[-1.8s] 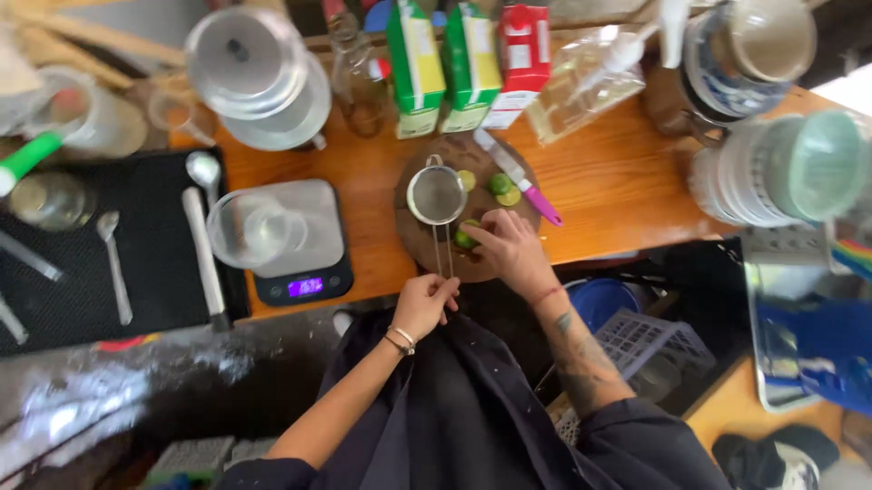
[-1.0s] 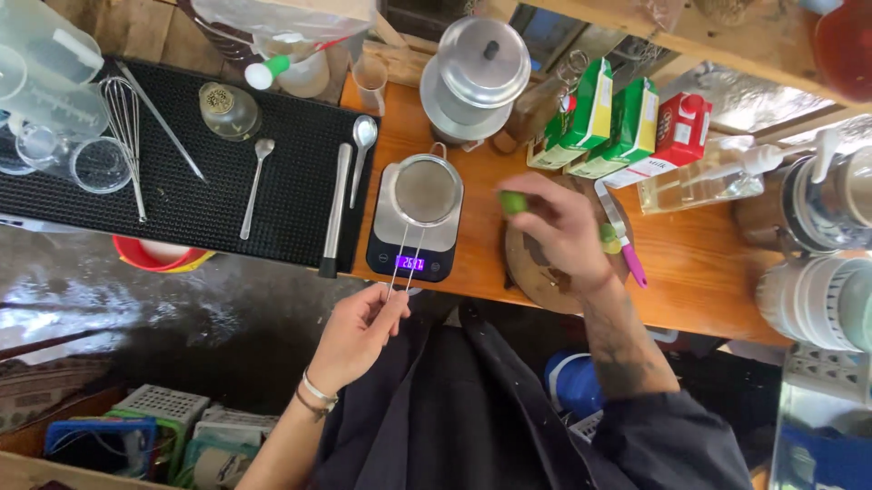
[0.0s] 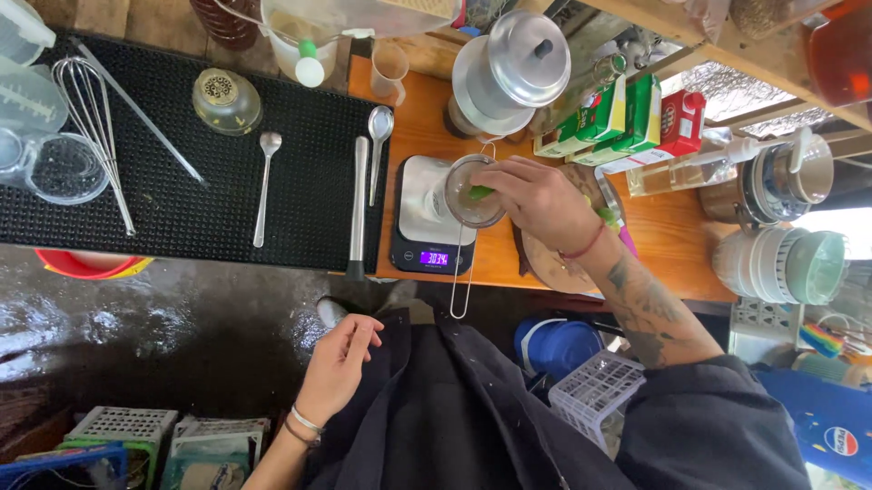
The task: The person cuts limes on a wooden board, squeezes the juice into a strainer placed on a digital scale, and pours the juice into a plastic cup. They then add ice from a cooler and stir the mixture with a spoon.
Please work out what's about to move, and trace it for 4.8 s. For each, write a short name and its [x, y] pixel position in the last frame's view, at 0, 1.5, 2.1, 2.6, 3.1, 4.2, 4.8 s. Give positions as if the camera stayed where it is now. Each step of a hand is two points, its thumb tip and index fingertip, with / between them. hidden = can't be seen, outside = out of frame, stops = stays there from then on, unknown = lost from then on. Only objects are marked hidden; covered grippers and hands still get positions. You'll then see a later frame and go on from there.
lime half: [480, 192] [406, 472] hidden hidden hidden hidden hidden
lime half: hidden hidden [583, 239] [583, 241] [483, 188] hidden [429, 475]
left hand: [368, 324]/[383, 334] [347, 353]/[338, 363] [369, 312]/[366, 320] [372, 316]/[366, 325] [345, 317]/[341, 325] [321, 319]/[319, 325] [343, 355]/[337, 357]
right hand: [494, 187]/[472, 181] [419, 458]/[432, 474] [573, 236]/[596, 242] [571, 237]/[597, 222] [493, 181]/[493, 174] [478, 174]/[501, 194] [431, 473]/[447, 487]

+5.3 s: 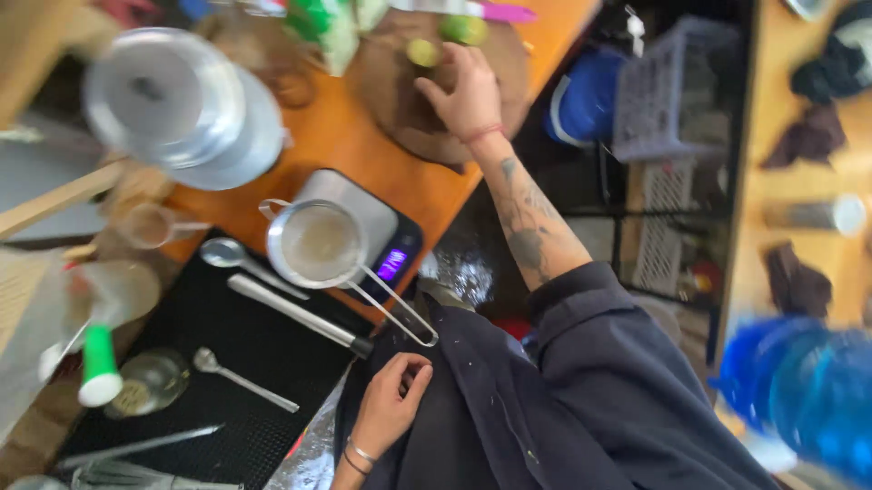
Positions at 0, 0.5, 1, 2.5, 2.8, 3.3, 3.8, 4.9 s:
lime half: [422, 53] [445, 103] [314, 256] [575, 379] hidden hidden hidden hidden
lime half: [471, 31] [471, 31] [471, 31] hidden hidden [478, 28] [406, 177] [314, 246]
left hand: [428, 371]/[429, 373] [418, 374]/[420, 376] [404, 413]/[406, 415] [424, 420]/[423, 421] [440, 389]/[438, 392] [424, 362]/[427, 366] [427, 380]/[429, 385] [389, 437]/[393, 438]
right hand: [422, 82]/[443, 52] [444, 127]/[442, 87] [314, 246]/[304, 241] [562, 386]/[591, 379] [544, 244]/[553, 234] [472, 43]/[486, 18] [424, 190]/[406, 150] [337, 221]/[306, 218]

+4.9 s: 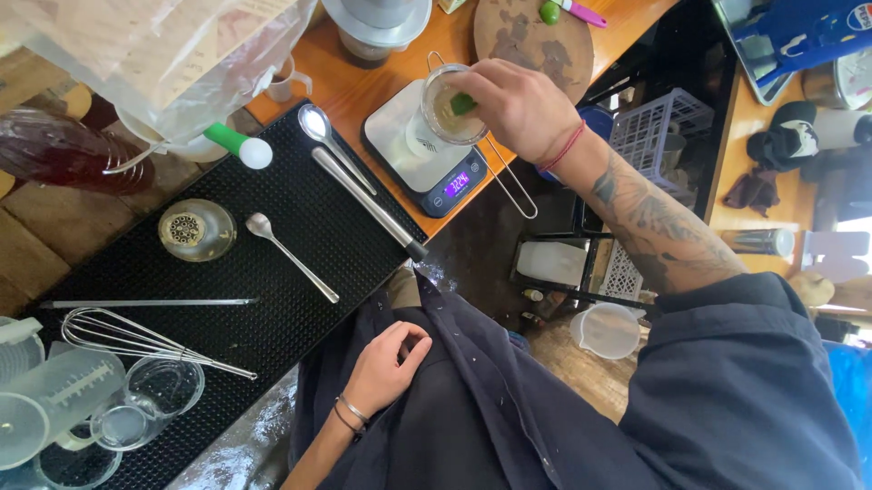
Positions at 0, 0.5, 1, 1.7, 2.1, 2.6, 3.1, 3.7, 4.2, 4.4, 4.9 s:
lime half: [549, 12] [549, 12] hidden hidden [545, 13] [477, 86] [458, 100] [463, 84] [505, 90] [613, 254] hidden
left hand: [428, 342]/[427, 348] [423, 346]/[422, 352] [432, 352]/[430, 354] [462, 310]/[457, 316] [456, 294]/[454, 300] [456, 297]/[453, 305] [423, 323]/[421, 329] [412, 331]/[412, 336] [420, 340]/[418, 342] [423, 347]/[422, 348] [456, 345]/[449, 343]
right hand: [470, 99]/[453, 83] [446, 107]/[478, 100] unknown

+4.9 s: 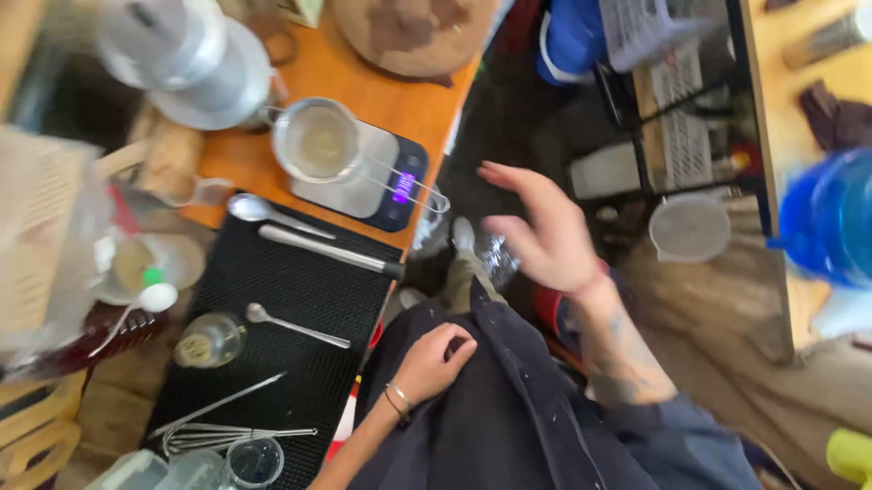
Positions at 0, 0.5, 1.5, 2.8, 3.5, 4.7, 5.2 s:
metal mesh strainer: [319, 140] [325, 142] [323, 148] [320, 146] [313, 148] outside outside
clear plastic cup: [337, 157] [337, 157] [337, 157] [337, 157] [337, 157] [333, 156] [375, 103]
left hand: [474, 346]/[470, 345] [442, 343]/[443, 347] [434, 347]/[436, 351] [435, 356]/[436, 360] [432, 361]/[434, 360] [378, 199]/[319, 191] [420, 90]/[352, 74]
right hand: [494, 221]/[491, 174] [382, 183]/[376, 156] [384, 176]/[375, 146] [380, 172]/[369, 141] [392, 209]/[397, 166] [429, 41]/[427, 14] [443, 130]/[395, 18]

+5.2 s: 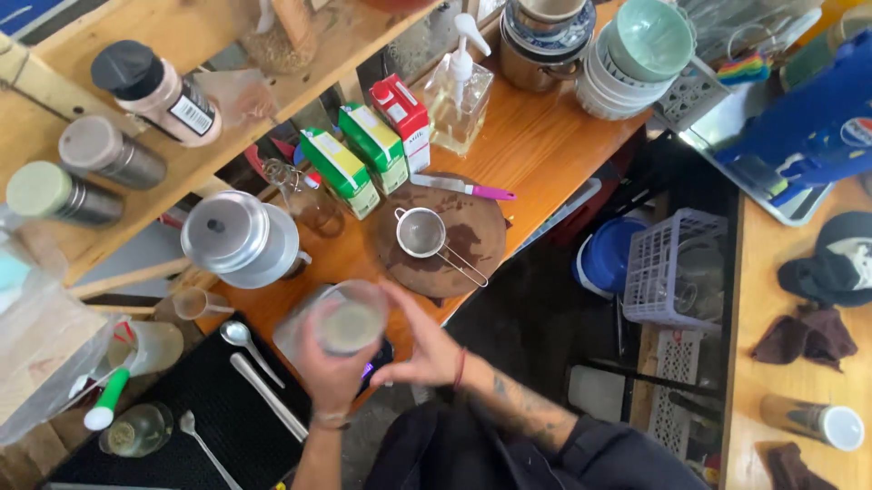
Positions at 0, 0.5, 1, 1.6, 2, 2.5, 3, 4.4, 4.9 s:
clear plastic cup: [350, 320] [491, 130] [456, 109] [467, 118] [459, 118] [458, 107] [466, 102] stops
left hand: [383, 331]/[334, 304] [499, 100]/[487, 33] outside/[486, 36] [506, 12]/[478, 45] [508, 11]/[481, 53] outside/[482, 42] outside/[483, 40] outside/[478, 38] outside/[481, 38]
right hand: [374, 384]/[383, 281] [476, 145]/[502, 86] [466, 111]/[467, 51] [478, 111]/[476, 55] [475, 119]/[474, 59] [472, 111]/[470, 53] [476, 101]/[472, 47] [480, 99]/[473, 42] [483, 99]/[477, 46]

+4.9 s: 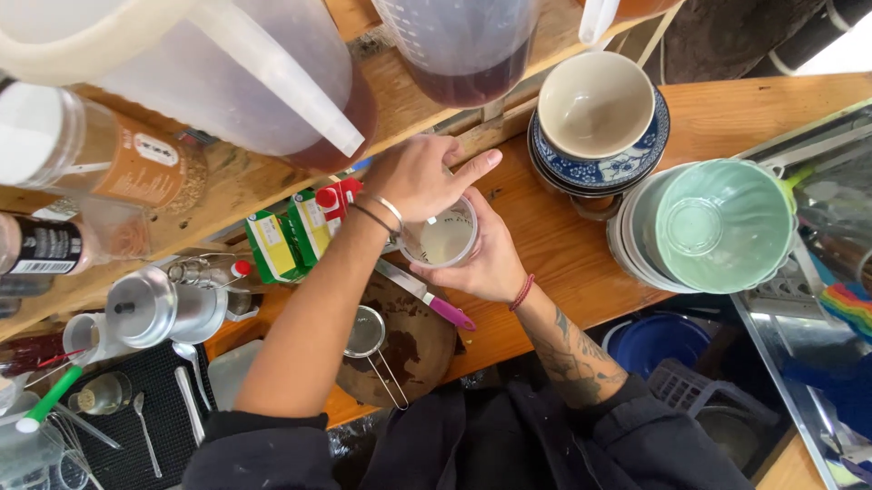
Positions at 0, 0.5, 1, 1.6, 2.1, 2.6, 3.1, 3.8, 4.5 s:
clear plastic cup: [439, 233] [445, 235] [449, 228] [444, 225] [444, 233] [447, 236] [458, 232] [331, 419] outside
left hand: [498, 158]/[459, 172] [494, 164]/[466, 165] [486, 155]/[466, 168] [483, 155]/[451, 181] [477, 141]/[444, 187] [473, 149]/[454, 182] [469, 152]/[467, 176] outside/[263, 426] outside
right hand: [415, 270]/[435, 195] [420, 272]/[439, 203] [426, 269]/[444, 196] [421, 265]/[440, 190] [419, 262]/[432, 207] [425, 266]/[435, 210] [438, 261]/[452, 210] [331, 449]/[317, 389] [29, 443]/[15, 430]

